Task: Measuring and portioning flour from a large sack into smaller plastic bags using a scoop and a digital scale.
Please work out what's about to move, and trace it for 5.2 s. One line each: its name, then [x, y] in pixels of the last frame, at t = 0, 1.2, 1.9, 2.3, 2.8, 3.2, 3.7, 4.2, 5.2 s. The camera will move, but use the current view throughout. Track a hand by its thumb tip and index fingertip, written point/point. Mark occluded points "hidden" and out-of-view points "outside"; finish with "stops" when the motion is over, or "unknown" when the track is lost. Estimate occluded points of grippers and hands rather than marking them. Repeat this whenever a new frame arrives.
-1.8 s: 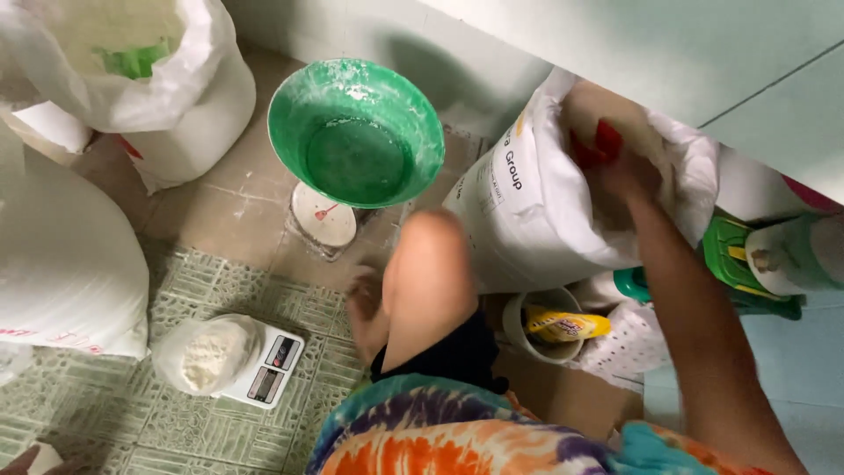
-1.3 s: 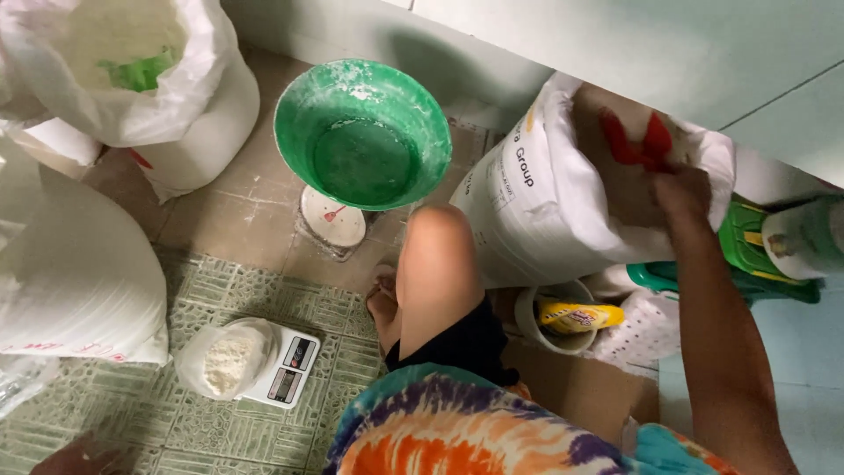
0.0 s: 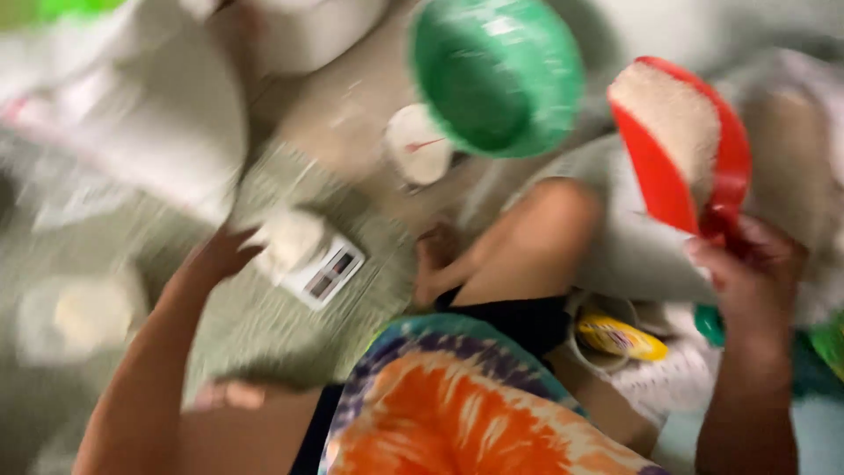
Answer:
red plastic scoop: [686, 158] [331, 224] [333, 216] [328, 214] [323, 214] stops
small plastic bag filled with flour: [293, 241] [290, 230] [267, 239] stops
left hand: [258, 250]/[256, 227] [279, 240]/[281, 225] [254, 214]/[229, 184] [262, 219]/[239, 190] [262, 225]/[245, 194] [263, 223]/[245, 194] stops
right hand: [698, 252]/[713, 220] [375, 233]/[368, 212] [383, 225]/[374, 200] [380, 223]/[370, 199] [373, 221]/[364, 199] stops

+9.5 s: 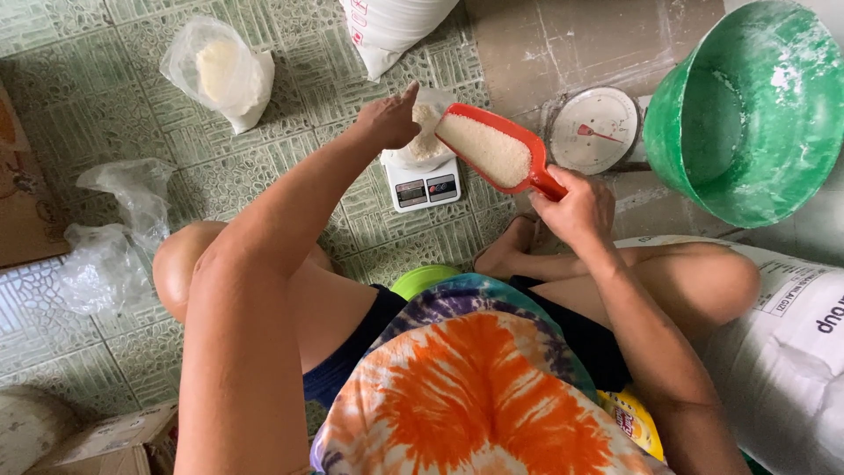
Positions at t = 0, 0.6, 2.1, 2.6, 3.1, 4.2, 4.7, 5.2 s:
small plastic bag filled with flour: [419, 135] [420, 133] [421, 146] [416, 145] [420, 136] [357, 81] [340, 88] [340, 88]
clear plastic bag: [133, 193] [133, 193] [133, 193] [133, 193] [133, 193] [133, 193] [133, 193] [167, 171]
left hand: [419, 124]/[414, 82] [415, 122]/[412, 79] [413, 133]/[375, 111] [401, 146]/[382, 114] [384, 143]/[406, 109] [333, 106]/[339, 58] [90, 137]/[64, 139] [202, 181]/[203, 184]

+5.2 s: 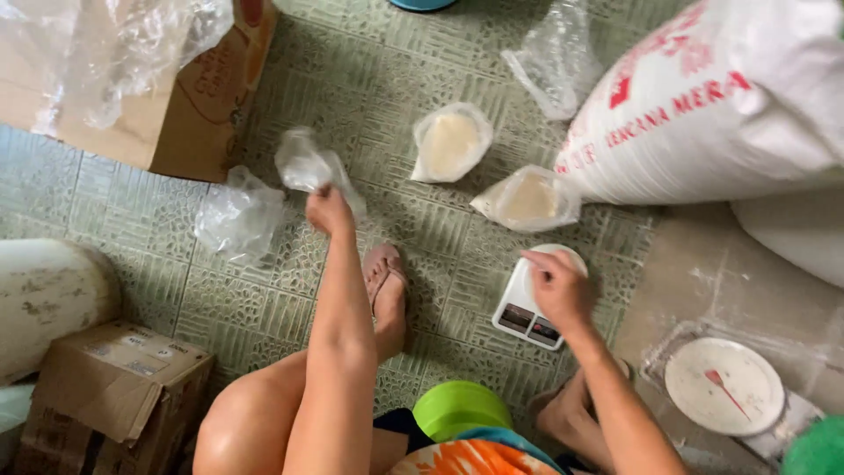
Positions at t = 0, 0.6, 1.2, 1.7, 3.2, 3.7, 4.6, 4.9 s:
clear plastic bag: [311, 165] [592, 264] outside outside outside outside outside outside
green plastic basin: [818, 451] [818, 451] [818, 451] [818, 451] [818, 451] [818, 451] [802, 457] outside
dial scale with red needle: [723, 385] [723, 385] [723, 385] [723, 385] [723, 385] [723, 385] [667, 421] [719, 456]
left hand: [333, 187]/[331, 188] [569, 198]/[580, 193] outside outside outside outside outside outside
right hand: [537, 265]/[524, 254] [626, 277]/[642, 272] outside outside outside [642, 373]/[653, 370] [697, 418]/[690, 430] outside

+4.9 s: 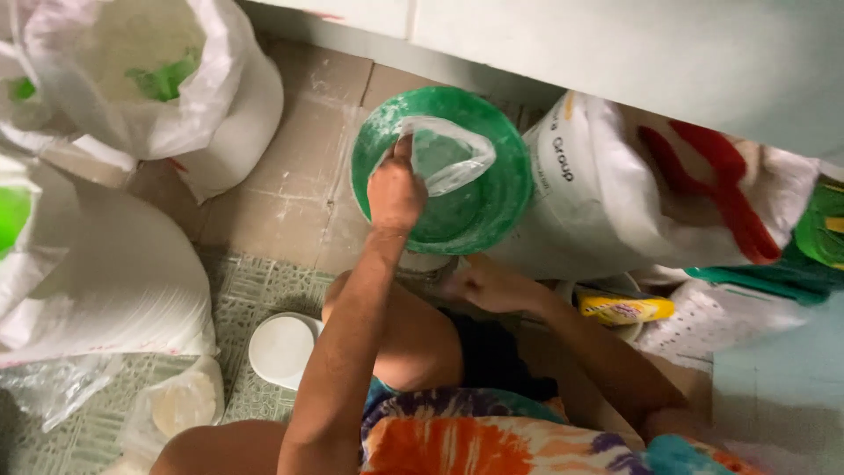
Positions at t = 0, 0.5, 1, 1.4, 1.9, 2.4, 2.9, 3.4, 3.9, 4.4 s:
red plastic scoop: [707, 178] [707, 178] [691, 176] [741, 183] [648, 156] [688, 164] [729, 173] [590, 183] [482, 182] [481, 154]
clear plastic bag: [446, 154] [460, 166] [474, 176] [470, 176] [478, 185] [472, 188] [474, 167] [474, 161] [433, 164] [442, 168]
left hand: [416, 177]/[414, 136] [424, 190]/[440, 140] [444, 196]/[454, 169] [447, 197]/[446, 166] [459, 206]/[450, 164] [449, 201]/[448, 169] [450, 191]/[443, 154] [453, 187]/[443, 144] [446, 188]/[449, 144] [426, 174]/[421, 141]
right hand: [458, 281]/[471, 287] [451, 176]/[458, 165] [692, 203]/[722, 192] [746, 192]/[763, 183] [645, 169]/[666, 168] [710, 182]/[716, 172] [726, 216]/[745, 192] [630, 252]/[646, 226] [521, 213]/[520, 196] [531, 166]/[534, 162]

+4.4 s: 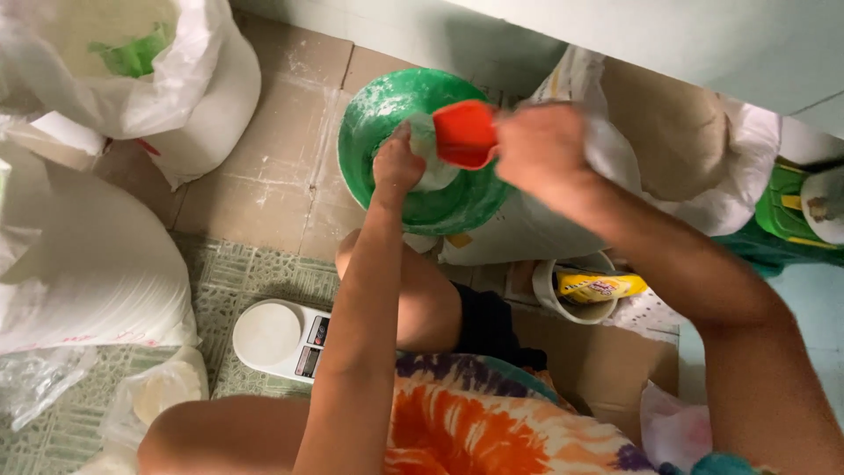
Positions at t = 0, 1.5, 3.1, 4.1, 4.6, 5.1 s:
red plastic scoop: [467, 135] [670, 154] [645, 158] hidden hidden [686, 143]
clear plastic bag: [427, 153] [420, 152] [460, 151] [466, 156] [465, 154] [451, 154]
left hand: [411, 159]/[405, 125] [402, 138]/[393, 117] [436, 170]/[434, 125] [443, 168]/[441, 126] [442, 169]/[440, 126] [434, 169]/[422, 130]
right hand: [517, 146]/[519, 143] [436, 148]/[439, 142] [644, 183]/[672, 168] [645, 166]/[662, 161] [658, 163]/[675, 156] [690, 155]/[699, 151]

